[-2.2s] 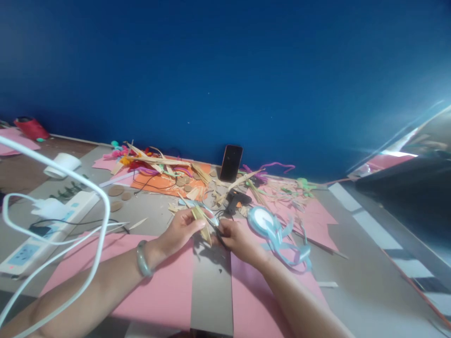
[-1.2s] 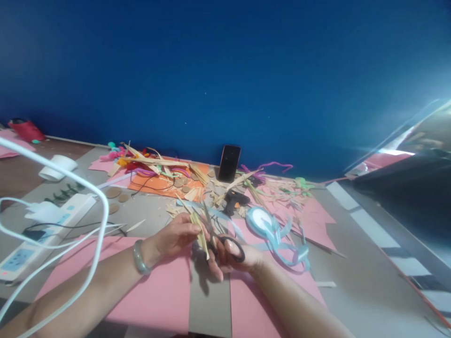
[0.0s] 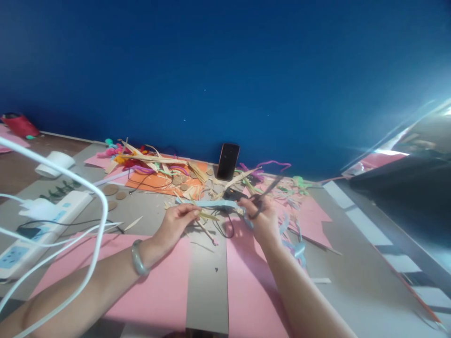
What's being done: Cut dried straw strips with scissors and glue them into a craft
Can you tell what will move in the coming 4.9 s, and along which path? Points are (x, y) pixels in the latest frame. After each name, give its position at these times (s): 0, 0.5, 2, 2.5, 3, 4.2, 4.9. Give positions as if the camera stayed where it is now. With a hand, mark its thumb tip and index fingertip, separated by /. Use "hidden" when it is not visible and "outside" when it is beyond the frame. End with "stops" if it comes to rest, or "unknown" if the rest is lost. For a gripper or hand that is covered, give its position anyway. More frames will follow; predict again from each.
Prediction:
black-handled scissors: (261, 199) (265, 203) (229, 214) (229, 215) (223, 217) (214, 229) (218, 227)
dried straw strip: (202, 214) (197, 214) (196, 215) (198, 214) (194, 210) (192, 206) (192, 205)
left hand: (200, 210)/(201, 210) (202, 215)/(200, 212) (207, 222)/(203, 223) (205, 220)/(205, 223) (201, 216)/(200, 222) (196, 212)/(197, 215) (196, 210)/(199, 214)
right hand: (241, 199)/(248, 202) (248, 198)/(260, 199) (208, 223)/(221, 223) (210, 223)/(220, 224) (208, 226)/(220, 225) (213, 240)/(228, 235) (215, 236)/(232, 233)

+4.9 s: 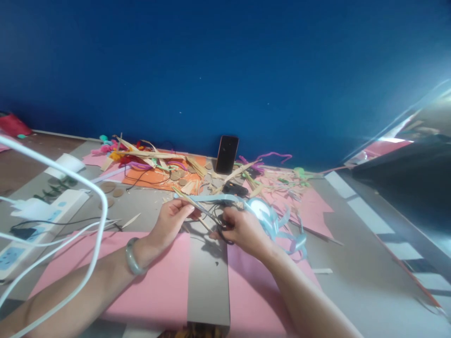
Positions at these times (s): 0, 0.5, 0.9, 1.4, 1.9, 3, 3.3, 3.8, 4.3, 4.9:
dried straw strip: (190, 200) (189, 199) (190, 200) (187, 198) (188, 199) (188, 199) (189, 201) (191, 204) (194, 207) (196, 210)
left hand: (194, 205)/(197, 210) (192, 203)/(192, 206) (195, 206)/(195, 208) (191, 201)/(192, 204) (195, 205)/(195, 207) (195, 205)/(195, 209) (196, 206)/(196, 211) (198, 209)/(198, 213) (199, 213)/(200, 215) (202, 214)/(200, 218)

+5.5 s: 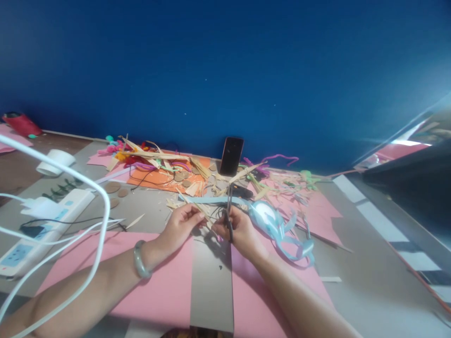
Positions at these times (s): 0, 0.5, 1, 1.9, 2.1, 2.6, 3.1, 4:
black-handled scissors: (229, 215) (228, 216) (221, 226) (220, 226) (220, 226) (220, 227) (221, 227) (224, 223)
dried straw strip: (204, 217) (207, 220) (195, 203) stops
left hand: (205, 213)/(204, 217) (210, 221)/(207, 224) (200, 204)/(199, 209) stops
right hand: (210, 227)/(224, 222) (209, 227)/(225, 222) (219, 244)/(234, 228) (218, 241)/(237, 231) (218, 242)/(236, 231) (217, 245)/(236, 233) (217, 245)/(237, 234) (220, 234)/(240, 230)

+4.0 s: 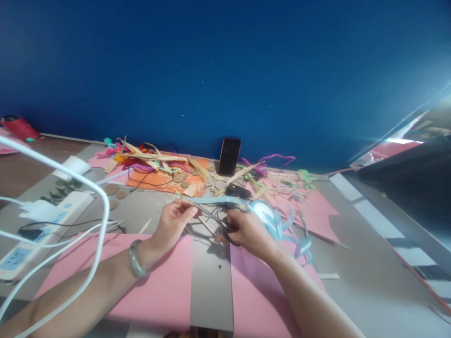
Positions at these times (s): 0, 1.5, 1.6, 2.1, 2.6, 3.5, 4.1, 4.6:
dried straw strip: (193, 204) (193, 203) (193, 204) (195, 208) (194, 207) (197, 212) (198, 214) (199, 215)
left hand: (197, 207)/(196, 211) (198, 207)/(196, 210) (199, 208)/(196, 212) (201, 212)/(199, 214) (199, 210)/(199, 213) (202, 216)/(204, 216) (203, 219)/(204, 220) (204, 219)/(206, 219)

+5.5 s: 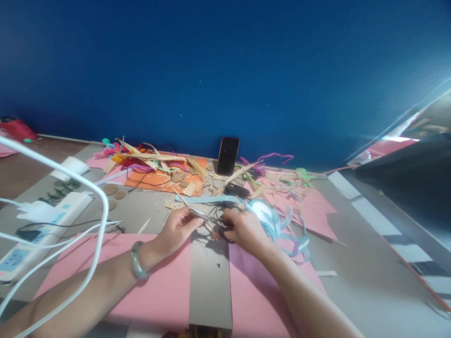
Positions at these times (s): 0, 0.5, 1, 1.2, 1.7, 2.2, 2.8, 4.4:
black-handled scissors: (218, 222) (218, 221) (236, 204) (235, 201) (207, 218) (208, 210) (259, 178) (266, 208)
dried straw strip: (197, 215) (197, 215) (197, 212) (195, 211) (186, 208) (187, 204) (192, 211) (195, 214)
left hand: (203, 219)/(206, 218) (203, 217)/(204, 218) (199, 215)/(201, 218) (195, 213)/(198, 216) (188, 208)/(188, 210) (184, 203)/(184, 206) (195, 211)/(190, 214) (201, 217)/(195, 216)
right hand: (217, 231)/(228, 227) (220, 228)/(226, 227) (243, 212)/(247, 212) (240, 212)/(241, 207) (218, 221)/(211, 212) (215, 215)/(213, 209) (260, 190)/(262, 187) (266, 214)/(279, 213)

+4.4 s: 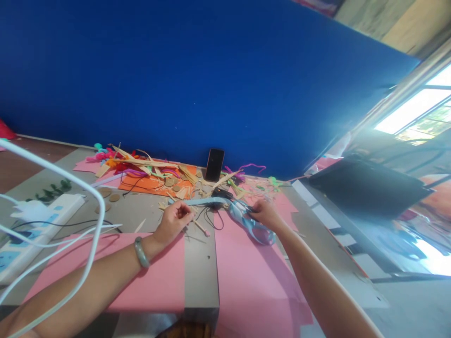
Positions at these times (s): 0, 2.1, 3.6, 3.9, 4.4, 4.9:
dried straw strip: (190, 212) (192, 216) (200, 213) (201, 213) stops
left hand: (195, 214)/(189, 214) (197, 212)/(191, 211) (196, 206)/(195, 209) (205, 222)/(202, 227) (204, 223)/(207, 230) (204, 228)/(197, 229)
right hand: (246, 213)/(256, 211) (187, 282)/(183, 274) (208, 207)/(211, 213) (204, 209)/(207, 216) (211, 202)/(210, 210) (214, 201)/(213, 208)

